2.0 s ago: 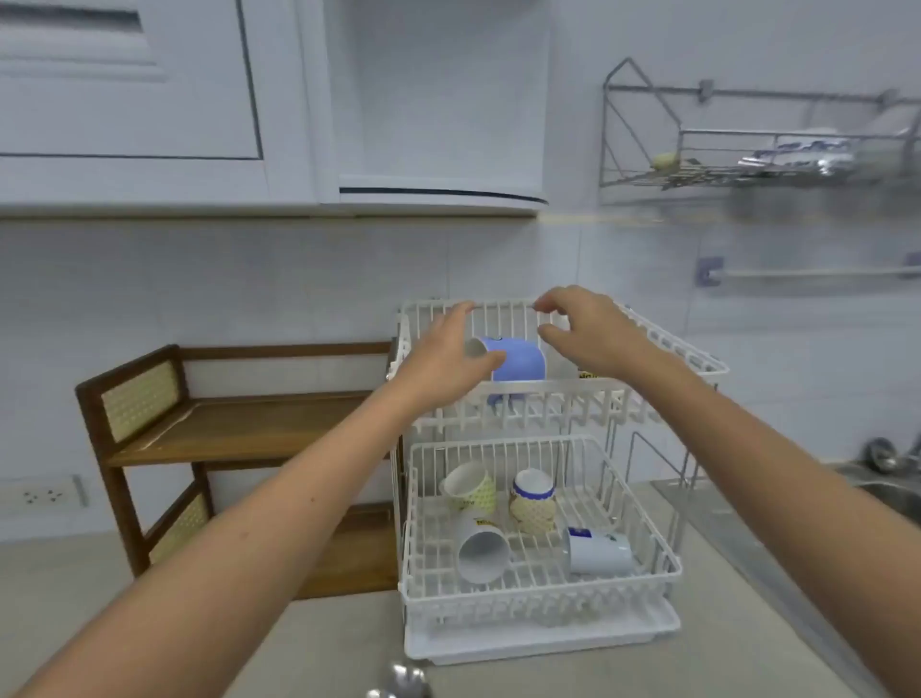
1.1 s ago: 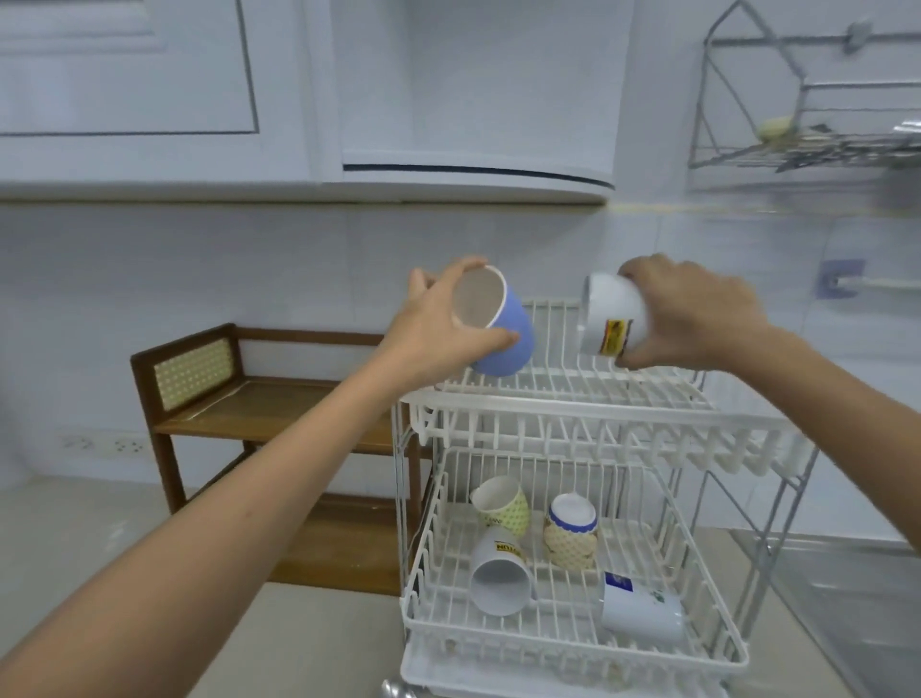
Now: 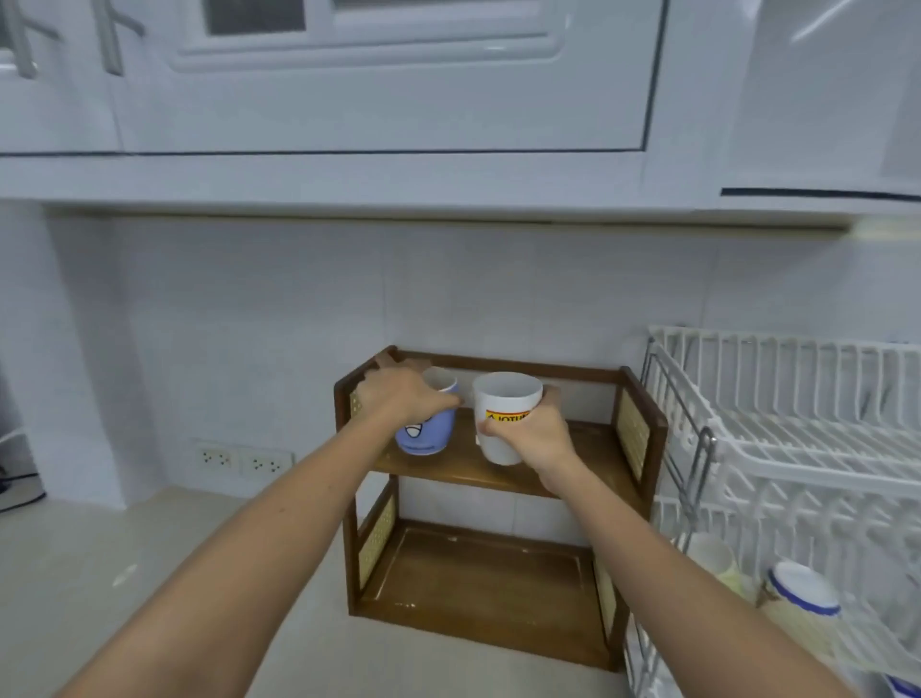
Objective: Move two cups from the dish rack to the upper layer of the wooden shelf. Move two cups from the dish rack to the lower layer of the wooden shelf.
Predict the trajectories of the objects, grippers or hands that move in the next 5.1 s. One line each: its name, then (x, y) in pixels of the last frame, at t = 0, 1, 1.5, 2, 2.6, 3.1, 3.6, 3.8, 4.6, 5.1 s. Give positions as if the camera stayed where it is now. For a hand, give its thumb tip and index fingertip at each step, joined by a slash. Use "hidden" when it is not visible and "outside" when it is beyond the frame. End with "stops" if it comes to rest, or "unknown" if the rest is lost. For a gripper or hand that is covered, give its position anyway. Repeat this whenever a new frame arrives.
white Jotun mug: (745, 660) (745, 660) (745, 660) (745, 660) (738, 669) (847, 669) (536, 683) (442, 627) (416, 555) (413, 548)
slim white mug with red and blue logo: (892, 685) (892, 685) (892, 685) (892, 685) outside (916, 667) outside outside (480, 565) (481, 564)
left hand: (468, 397)/(420, 375) (457, 405)/(419, 361) (721, 672)/(747, 652) (730, 670)/(798, 639) (705, 659)/(784, 662) outside/(841, 628) outside/(532, 623) (480, 645)/(429, 579) (439, 563)/(400, 529) (435, 572)/(409, 527)
right hand: (476, 426)/(524, 391) (490, 445)/(534, 413) (789, 673)/(775, 628) outside/(888, 642) outside/(878, 677) outside/(902, 634) outside outside/(561, 674) (463, 569)/(491, 535) (469, 585)/(490, 545)

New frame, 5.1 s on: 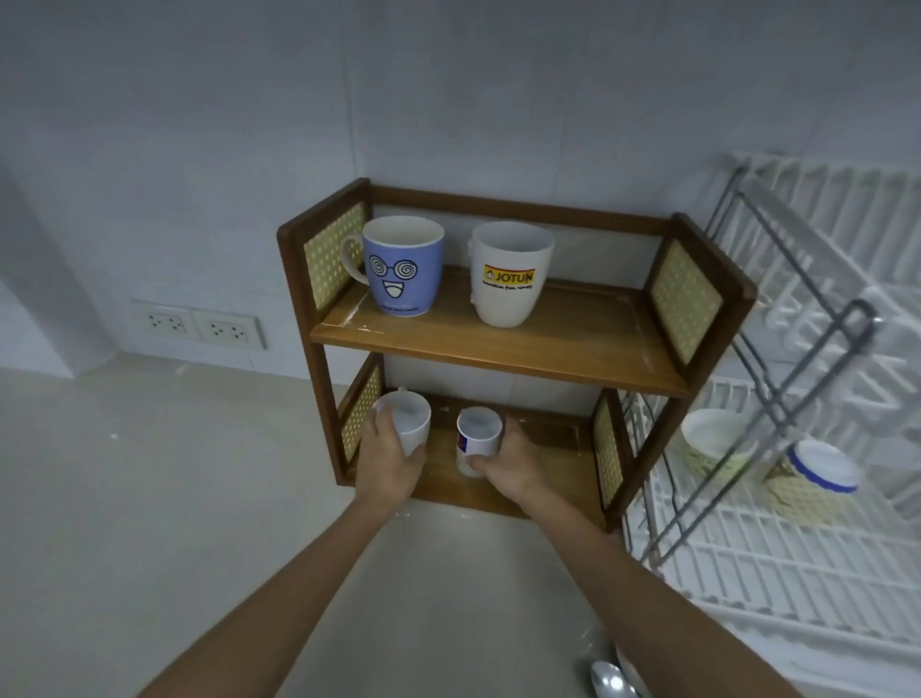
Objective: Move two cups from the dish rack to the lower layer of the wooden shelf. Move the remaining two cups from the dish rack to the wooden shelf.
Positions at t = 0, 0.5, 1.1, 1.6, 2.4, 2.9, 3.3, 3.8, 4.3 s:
green patterned cup: (715, 446) (715, 446) (715, 446) (729, 454) (857, 511) (655, 612) (497, 523) (498, 488) (539, 453)
beige Paris mug with blue base: (813, 482) (813, 482) (813, 482) (809, 469) outside outside (614, 395) (601, 293) (617, 285)
left hand: (428, 452)/(397, 405) (663, 646)/(701, 603) (776, 512)/(792, 455) (755, 461)/(695, 398) (902, 565)/(820, 450) (684, 651)/(661, 524) (525, 541)/(491, 455) (523, 506)/(502, 428) (560, 471)/(546, 406)
right hand: (467, 465)/(489, 424) (732, 659)/(734, 592) (850, 541)/(850, 475) (814, 529)/(778, 500) (906, 561)/(912, 512) outside/(841, 618) (552, 410)/(639, 341) (559, 289)/(636, 264) (529, 592)/(547, 555)

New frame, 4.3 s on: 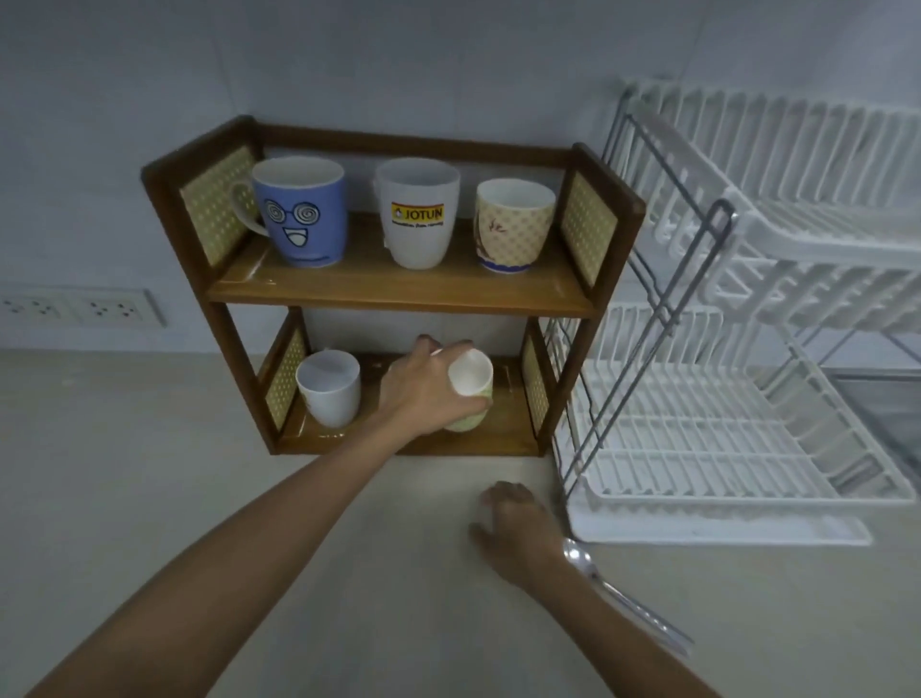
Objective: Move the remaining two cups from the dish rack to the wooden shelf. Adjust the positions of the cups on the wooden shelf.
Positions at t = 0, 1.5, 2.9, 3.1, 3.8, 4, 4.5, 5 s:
green patterned cup: (468, 389) (490, 391) stops
left hand: (488, 402)/(470, 345) (331, 183)/(316, 122) (438, 198)/(399, 151) (435, 198)/(402, 147) (342, 196)/(300, 145) (344, 201)/(302, 153) (329, 317)/(339, 284) (313, 408)/(351, 352)
right hand: (472, 516)/(486, 482) (391, 195)/(411, 205) (510, 220)/(513, 157) (487, 220)/(513, 179) (391, 179)/(403, 124) (379, 203)/(398, 149) (391, 311)/(393, 304) (392, 395)/(400, 352)

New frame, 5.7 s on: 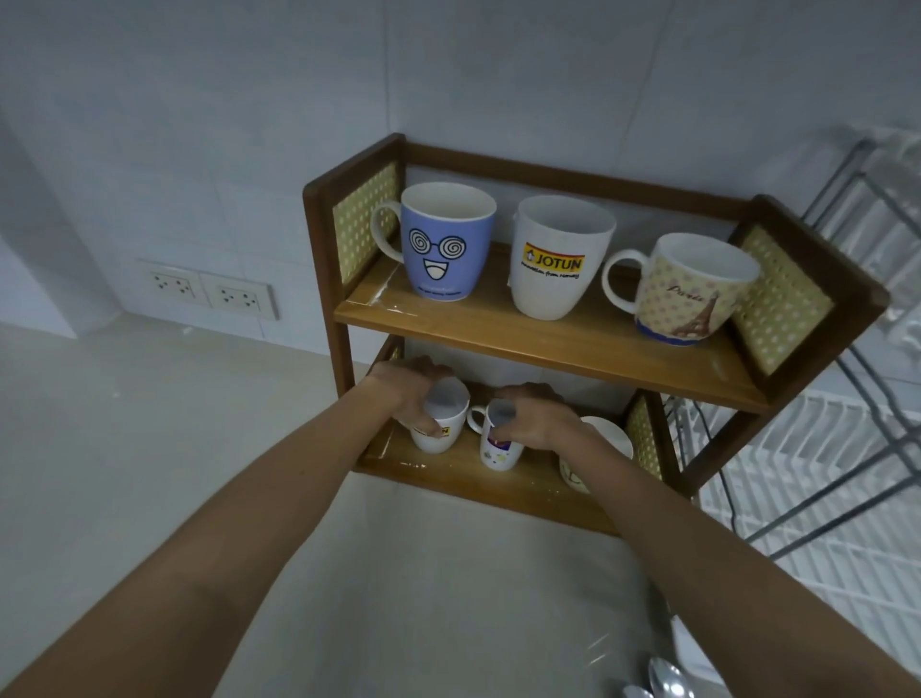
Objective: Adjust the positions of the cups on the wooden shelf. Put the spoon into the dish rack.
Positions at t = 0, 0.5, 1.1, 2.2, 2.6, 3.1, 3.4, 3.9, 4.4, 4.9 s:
white Jotun mug: (440, 416) (437, 418) (427, 407) (438, 417) (424, 402) stops
slim white mug with red and blue logo: (501, 435) (507, 433) stops
metal spoon: (638, 692) (638, 692) (638, 692) (638, 692) (638, 692) (638, 692) (638, 692) (638, 692) outside outside
metal spoon: (669, 681) (669, 681) (669, 681) (669, 681) (669, 681) (669, 681) (669, 681) outside outside outside
left hand: (442, 434)/(451, 370) (445, 434)/(458, 368) (524, 437)/(521, 397) (453, 428)/(467, 367) (505, 430)/(506, 366) (516, 433)/(525, 386) (523, 448)/(528, 386) outside/(634, 687) outside outside
right hand: (491, 433)/(491, 397) (507, 413)/(513, 374) (587, 470)/(581, 414) (507, 433)/(515, 402) (556, 452)/(574, 400) (577, 461)/(580, 414) (573, 467)/(581, 407) (673, 686)/(652, 664) outside outside

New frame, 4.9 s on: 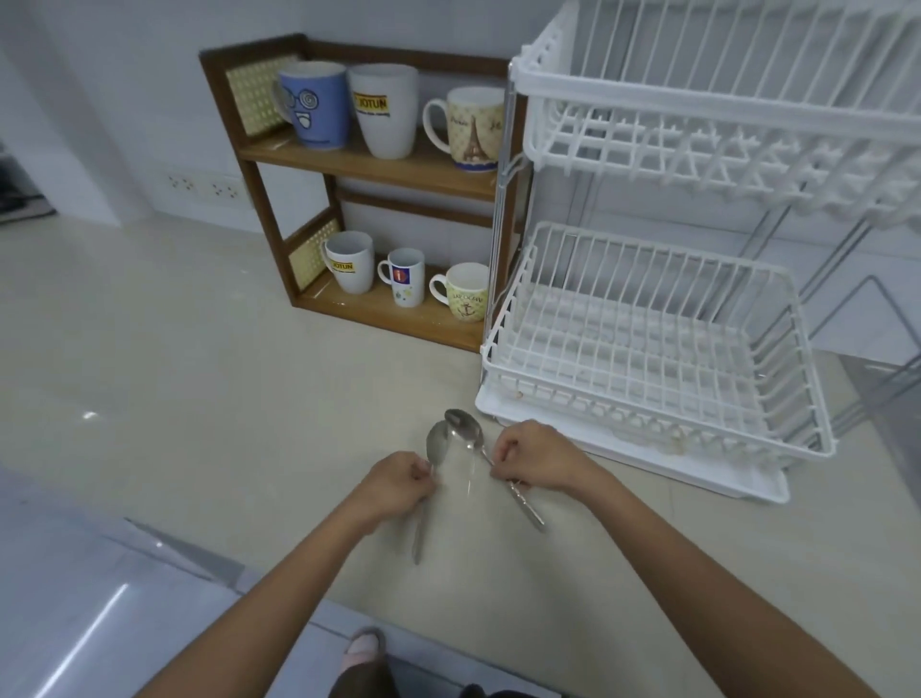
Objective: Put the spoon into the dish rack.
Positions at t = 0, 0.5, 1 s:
metal spoon: (427, 488) (547, 341) (537, 360)
metal spoon: (495, 466) (590, 335) (577, 352)
left hand: (435, 479)/(434, 482) (559, 333)/(558, 335) (555, 355)/(555, 352)
right hand: (497, 475)/(497, 471) (589, 341)/(593, 341) (582, 354)/(583, 353)

